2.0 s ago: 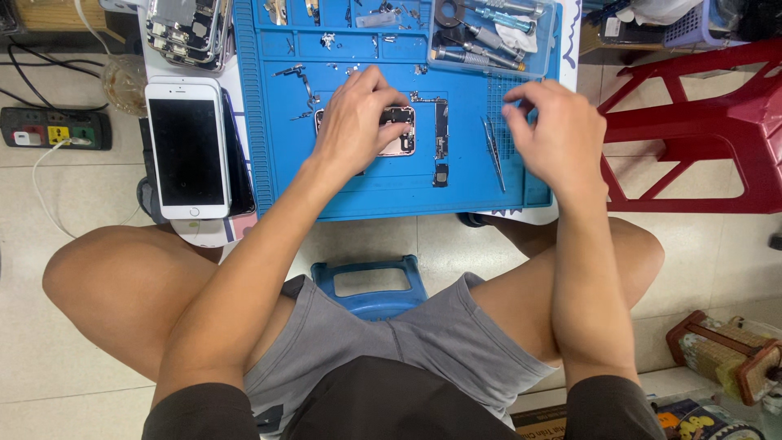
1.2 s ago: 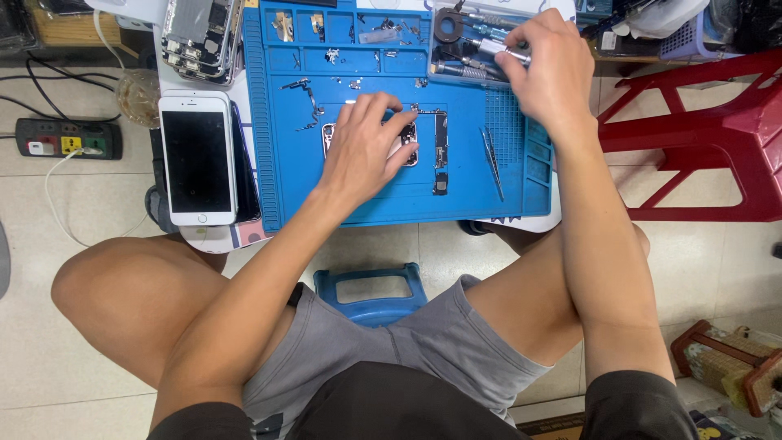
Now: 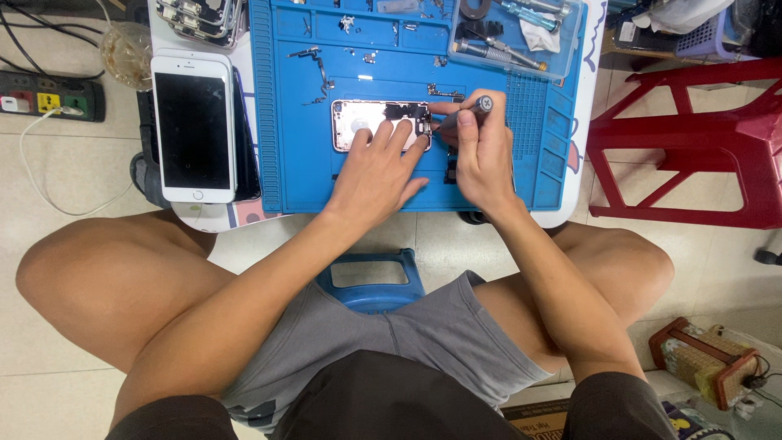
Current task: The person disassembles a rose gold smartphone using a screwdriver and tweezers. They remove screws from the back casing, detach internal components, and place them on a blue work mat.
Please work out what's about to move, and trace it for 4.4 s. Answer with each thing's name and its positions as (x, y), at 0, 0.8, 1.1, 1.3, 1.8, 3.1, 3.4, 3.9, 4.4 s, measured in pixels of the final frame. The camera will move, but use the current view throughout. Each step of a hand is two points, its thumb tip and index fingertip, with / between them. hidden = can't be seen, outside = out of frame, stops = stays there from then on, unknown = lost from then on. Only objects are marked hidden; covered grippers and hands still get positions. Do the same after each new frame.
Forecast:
silver precision screwdriver: (472, 112) (466, 112) (463, 111) (461, 112) (459, 112) (451, 125) (447, 127) (451, 123) (438, 127)
right hand: (470, 110)/(463, 108) (455, 112)/(456, 110) (453, 112)/(453, 109) (448, 113)/(451, 110) (446, 114)/(449, 111) (433, 107)/(435, 111) (450, 110)/(433, 102) (435, 106)/(435, 92) (445, 108)/(438, 103)

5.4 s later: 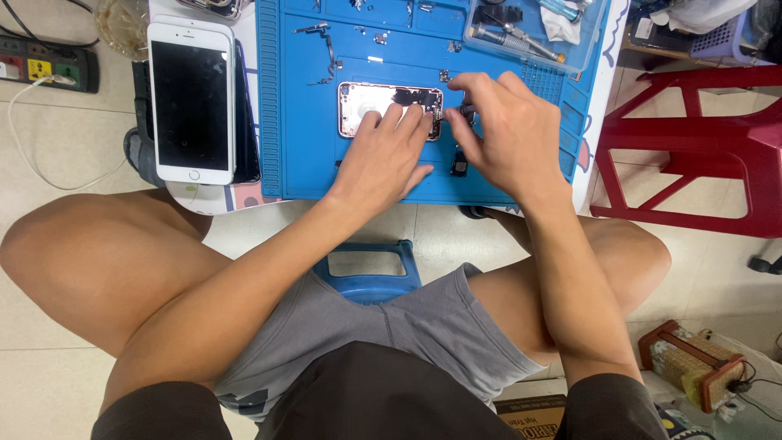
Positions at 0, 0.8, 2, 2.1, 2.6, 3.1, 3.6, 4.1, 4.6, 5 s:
silver precision screwdriver: (467, 112) (560, 28) (531, 22) stops
curved metal tweezers: (520, 148) (520, 148) (521, 148) (524, 149) (481, 96) (477, 99) (477, 99) (478, 98) (477, 98) (471, 105)
left hand: (431, 166)/(421, 115) (440, 159)/(428, 112) (439, 155)/(436, 117) (438, 155)/(435, 117) (436, 156)/(437, 110) (436, 153)/(436, 111) (434, 149)/(435, 111) (432, 151)/(432, 115) (430, 152)/(436, 113) (425, 149)/(437, 109)
right hand: (452, 107)/(455, 86) (552, 26)/(572, 7) (519, 128)/(528, 135) (520, 127)/(526, 134) (466, 95)/(467, 88) (460, 95)/(459, 88) (461, 93)/(458, 90) (461, 93)/(461, 89) (461, 92)/(462, 88) (460, 100)/(458, 99)

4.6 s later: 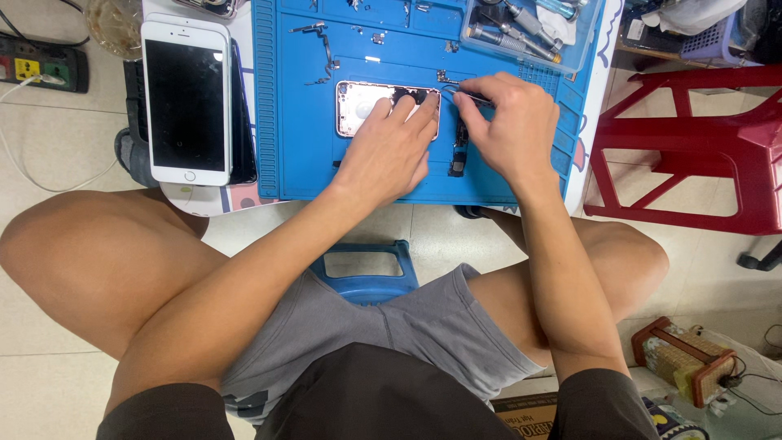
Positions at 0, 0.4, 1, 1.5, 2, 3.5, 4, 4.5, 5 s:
curved metal tweezers: (477, 98) (471, 105) (449, 100) (446, 94) hidden hidden (529, 118) (533, 140) (553, 127)
right hand: (459, 92)/(460, 88) (459, 99)/(456, 98) (455, 101)/(456, 104) (454, 96)/(457, 98) (474, 90)/(470, 104) (460, 62)/(468, 86) (510, 114)/(513, 108) (518, 131)/(515, 120) (542, 112)/(542, 104)

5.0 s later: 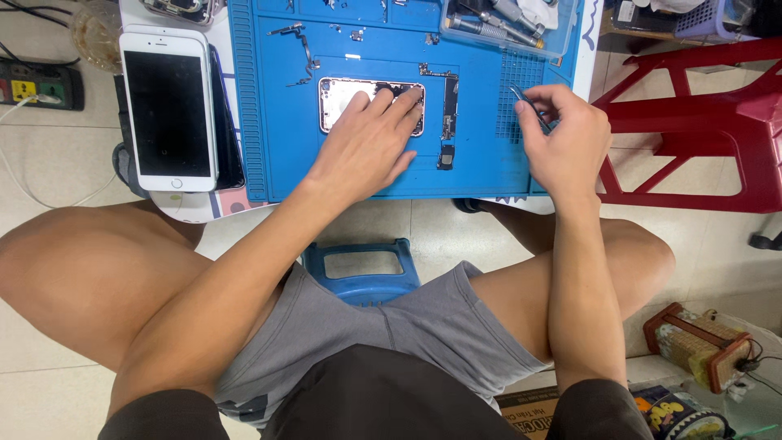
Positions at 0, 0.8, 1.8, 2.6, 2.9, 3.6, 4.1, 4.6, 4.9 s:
curved metal tweezers: (536, 115) (518, 115) (513, 117) (528, 109) (526, 114) (520, 129) stops
small black oblong phone component: hidden hidden (352, 152) (352, 152) (366, 149) (417, 115) stops
left hand: (409, 149)/(418, 110) (390, 122)/(377, 106) (333, 137)/(336, 147) (336, 146)/(339, 147) (348, 152)/(353, 151) (413, 124)/(414, 115) (367, 136)/(378, 141) (381, 132)/(399, 123) (383, 139)/(402, 122)
right hand: (525, 100)/(525, 92) (510, 115)/(514, 108) (499, 115)/(514, 103) (504, 100)/(526, 82) (468, 106)/(471, 84) (420, 107)/(419, 100) (416, 111)/(410, 107) (417, 109)/(408, 102) (418, 107)/(408, 100)

